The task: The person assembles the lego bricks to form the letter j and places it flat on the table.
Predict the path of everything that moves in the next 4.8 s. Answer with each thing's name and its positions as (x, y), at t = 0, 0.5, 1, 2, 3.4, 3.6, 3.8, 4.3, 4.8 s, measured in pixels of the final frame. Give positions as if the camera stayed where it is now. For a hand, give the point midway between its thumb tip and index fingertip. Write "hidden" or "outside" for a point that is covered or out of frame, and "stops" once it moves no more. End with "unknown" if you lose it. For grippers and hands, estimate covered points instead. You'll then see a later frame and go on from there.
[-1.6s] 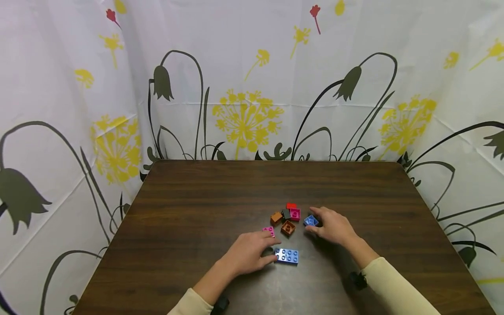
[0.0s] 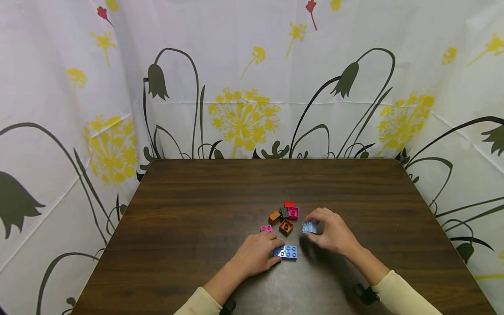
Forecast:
small light blue lego brick: (310, 227) (300, 246) stops
pink square lego brick: (266, 230) (266, 230) (266, 230) (268, 231) (272, 245) stops
left hand: (273, 250) (274, 250) (274, 250) (264, 238) (265, 241) (266, 243) (267, 245) stops
right hand: (294, 228) (287, 246) (284, 249) (284, 249) (285, 248) (285, 248) (285, 247) (285, 248) (287, 242)

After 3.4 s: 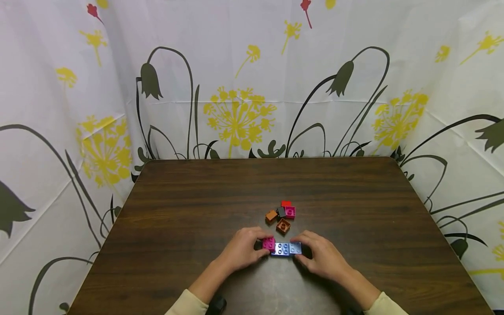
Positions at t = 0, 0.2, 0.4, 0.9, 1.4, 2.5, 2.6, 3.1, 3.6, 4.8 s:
orange-brown square lego brick: (283, 227) (283, 227) (283, 227) (283, 227) (283, 227) (284, 225) (285, 225) (294, 222) (302, 217) (296, 245)
right hand: (282, 248) (282, 247) (282, 247) (282, 247) (284, 241) (275, 226) (275, 226) (284, 221) (289, 217) (282, 244)

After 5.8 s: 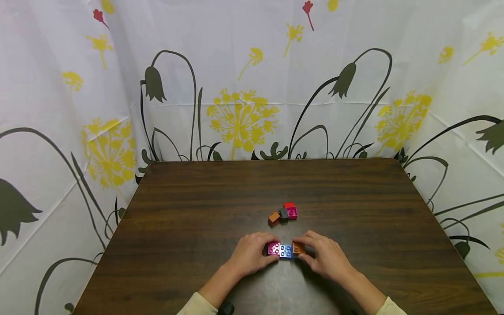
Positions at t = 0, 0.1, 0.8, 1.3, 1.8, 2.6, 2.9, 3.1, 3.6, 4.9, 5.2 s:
pink square lego brick: (291, 213) (291, 213) (291, 213) (291, 213) (294, 214) (305, 213) (307, 221) (307, 226) (300, 243) stops
right hand: (285, 246) (285, 246) (294, 228) (284, 211) (285, 212) (295, 212) (294, 220) (293, 226) (286, 241) (287, 245) (287, 246)

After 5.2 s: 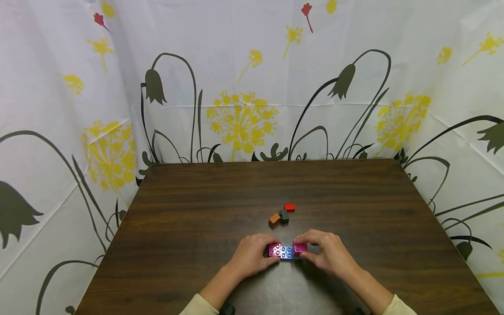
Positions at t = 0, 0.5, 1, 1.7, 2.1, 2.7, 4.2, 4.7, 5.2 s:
dark gray square lego brick: (283, 216) (283, 216) (283, 216) (287, 217) (299, 217) (301, 226) (301, 241) stops
right hand: (287, 247) (286, 243) (280, 216) (274, 217) (285, 219) (292, 230) (292, 246) stops

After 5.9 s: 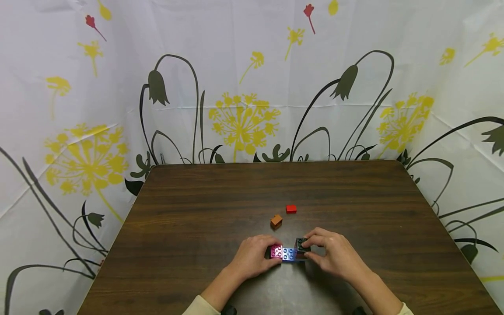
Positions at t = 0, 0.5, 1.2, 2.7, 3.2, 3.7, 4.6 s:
orange-brown square lego brick: (276, 220) (276, 220) (276, 220) (277, 220) (288, 223) (298, 225) (311, 220)
right hand: (294, 250) (294, 250) (291, 241) (265, 221) (273, 224) (283, 225) (299, 220)

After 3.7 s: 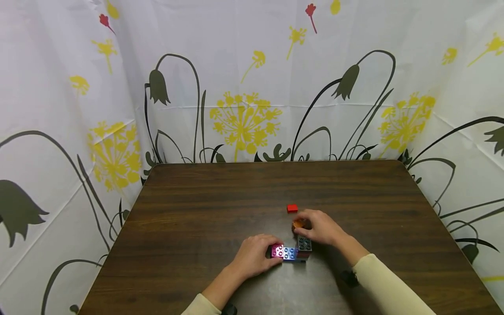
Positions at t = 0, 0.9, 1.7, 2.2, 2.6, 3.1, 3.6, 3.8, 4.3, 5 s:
dark gray square lego brick: (305, 244) (304, 244) hidden hidden hidden hidden hidden hidden hidden (299, 232)
orange-brown square lego brick: (298, 225) (312, 220) (304, 238) (305, 243) (305, 242) (305, 242) (305, 243) (305, 243) (305, 240) (298, 223)
right hand: (284, 225) (300, 220) (293, 238) (293, 242) (293, 242) (293, 243) (294, 243) (294, 243) (292, 240) (289, 219)

